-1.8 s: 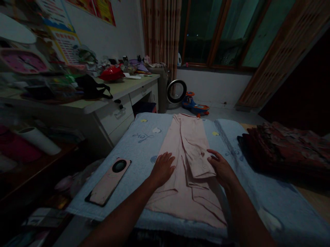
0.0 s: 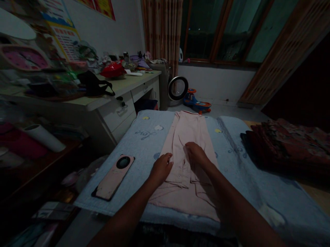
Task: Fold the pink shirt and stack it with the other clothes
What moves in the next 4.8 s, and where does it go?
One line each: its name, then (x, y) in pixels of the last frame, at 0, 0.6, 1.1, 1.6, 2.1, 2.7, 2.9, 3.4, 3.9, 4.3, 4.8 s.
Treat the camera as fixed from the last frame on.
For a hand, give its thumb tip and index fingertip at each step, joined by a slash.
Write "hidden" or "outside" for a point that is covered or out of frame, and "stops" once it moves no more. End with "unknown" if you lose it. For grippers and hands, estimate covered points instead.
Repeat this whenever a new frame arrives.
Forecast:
left hand: (171, 163)/(173, 157) (174, 154)/(172, 154) (167, 148)/(169, 146) (168, 150)/(170, 145) (191, 148)/(190, 142) (173, 137)/(173, 137) (174, 138)/(175, 137) (177, 140)/(180, 139) (172, 137)/(173, 137) stops
right hand: (189, 151)/(185, 148) (180, 143)/(179, 144) (194, 139)/(191, 134) (198, 137)/(196, 133) (193, 137)/(194, 131) (197, 139)/(195, 135) (195, 138)/(193, 133) (188, 142)/(185, 140) (181, 130)/(177, 129) (179, 132)/(176, 132) (179, 132)/(176, 132)

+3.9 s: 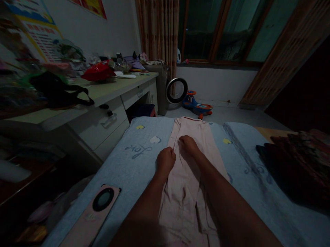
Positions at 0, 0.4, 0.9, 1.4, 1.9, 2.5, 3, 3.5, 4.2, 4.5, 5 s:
left hand: (172, 153)/(173, 153) (173, 152)/(174, 151) (174, 151)/(174, 151) (173, 149)/(174, 151) (175, 142)/(175, 144) stops

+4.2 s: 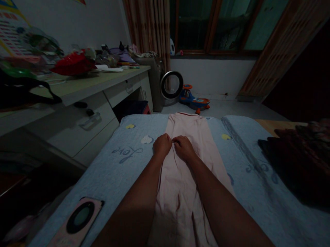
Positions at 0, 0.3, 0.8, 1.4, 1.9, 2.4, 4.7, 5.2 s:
left hand: (169, 139)/(170, 141) (169, 140)/(169, 141) (170, 139)/(169, 141) (170, 140)/(169, 141) (170, 139)/(169, 140) (169, 138)/(169, 139) (178, 124)/(174, 123) (178, 123)/(176, 122)
right hand: (176, 143)/(172, 142) (176, 143)/(172, 142) (176, 143)/(172, 142) (179, 142)/(177, 142) (179, 143)/(177, 141) (179, 142)/(177, 142) (181, 142)/(181, 138) (181, 142)/(181, 138)

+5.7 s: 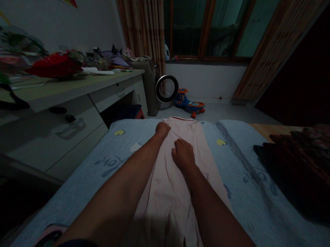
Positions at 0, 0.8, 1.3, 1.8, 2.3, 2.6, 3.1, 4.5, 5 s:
pink shirt: (177, 183) (178, 184) (178, 183) (176, 185) (176, 201) (179, 211) (181, 206) (180, 208) (181, 209)
left hand: (169, 128)/(168, 128) (173, 134)/(174, 132) (175, 134)/(173, 130) (171, 150)/(173, 143) (162, 187)/(164, 171) (160, 215)/(162, 196) (145, 211)/(151, 199) (145, 215)/(151, 198) (145, 227)/(147, 207)
right hand: (174, 149)/(174, 144) (174, 149)/(174, 144) (174, 149)/(174, 144) (177, 149)/(175, 142) (176, 149)/(175, 144) (171, 169)/(170, 158) (169, 182)/(170, 170) (176, 203)/(174, 188) (177, 202)/(175, 187)

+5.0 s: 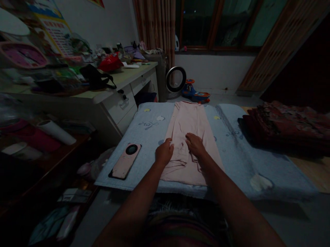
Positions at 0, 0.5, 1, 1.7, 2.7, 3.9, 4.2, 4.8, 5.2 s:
left hand: (172, 145)/(172, 140) (170, 145)/(171, 146) (170, 148)/(170, 145) (169, 151)/(173, 150) (169, 150)/(173, 150) (179, 143)/(181, 141) (174, 143)/(175, 139) (172, 143)/(174, 136) (172, 143)/(173, 139)

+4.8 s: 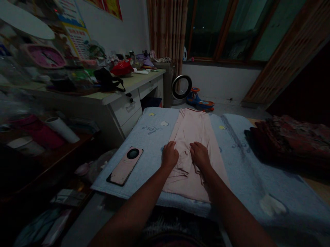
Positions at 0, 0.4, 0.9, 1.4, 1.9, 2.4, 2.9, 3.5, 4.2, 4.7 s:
left hand: (174, 150)/(177, 143) (175, 150)/(176, 147) (189, 149)/(189, 142) (193, 155)/(190, 143) (193, 155)/(190, 143) (190, 155)/(192, 150) (189, 162)/(192, 154) (184, 175)/(189, 164) (181, 154)/(180, 151) (186, 137)/(189, 131)
right hand: (192, 149)/(190, 144) (192, 149)/(192, 144) (192, 149)/(192, 144) (193, 138)/(194, 134) (196, 142)/(198, 136) (196, 154)/(194, 149) (195, 160)/(193, 155) (187, 150)/(184, 148) (190, 138)/(192, 134) (190, 138)/(192, 133)

